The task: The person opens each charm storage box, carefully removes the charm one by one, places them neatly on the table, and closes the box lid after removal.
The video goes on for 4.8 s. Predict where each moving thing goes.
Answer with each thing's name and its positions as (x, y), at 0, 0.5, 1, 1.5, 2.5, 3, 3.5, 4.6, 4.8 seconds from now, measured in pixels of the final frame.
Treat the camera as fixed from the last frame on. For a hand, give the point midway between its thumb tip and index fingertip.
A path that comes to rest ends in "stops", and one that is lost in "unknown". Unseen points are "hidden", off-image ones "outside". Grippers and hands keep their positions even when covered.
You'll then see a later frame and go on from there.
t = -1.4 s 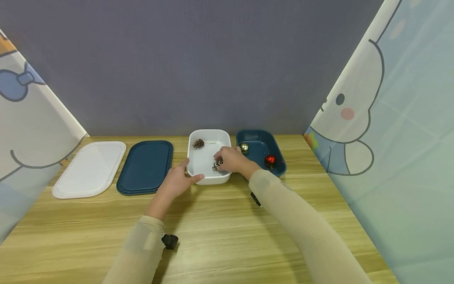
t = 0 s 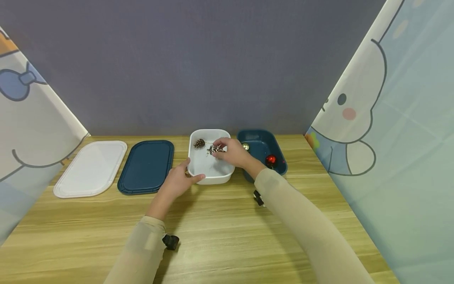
brown pine cone charm: (216, 149) (216, 148) (217, 154) (215, 168) (207, 192) (208, 197) stops
right hand: (210, 151) (212, 147) (212, 154) (210, 173) (205, 198) (206, 204) (206, 206) (207, 205) (209, 202)

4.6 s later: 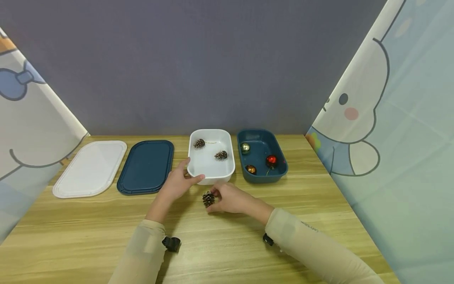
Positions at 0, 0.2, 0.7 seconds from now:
right hand: (207, 206) (209, 203) (216, 181)

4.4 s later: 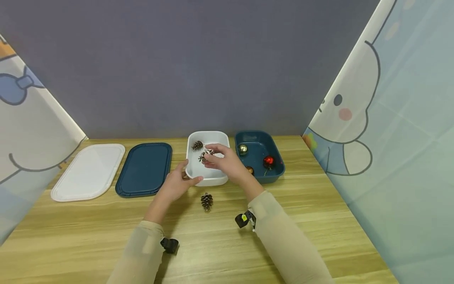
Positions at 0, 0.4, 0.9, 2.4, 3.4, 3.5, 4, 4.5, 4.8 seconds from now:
brown pine cone charm: (204, 157) (208, 164) (221, 165) (233, 196) (240, 198) stops
right hand: (202, 152) (206, 159) (214, 167) (230, 201) (237, 204) stops

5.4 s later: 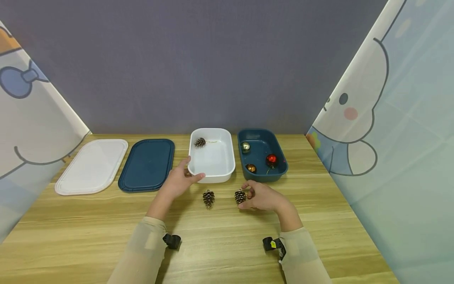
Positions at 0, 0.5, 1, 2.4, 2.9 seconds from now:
right hand: (240, 202) (240, 199) (236, 183) (212, 144) unknown

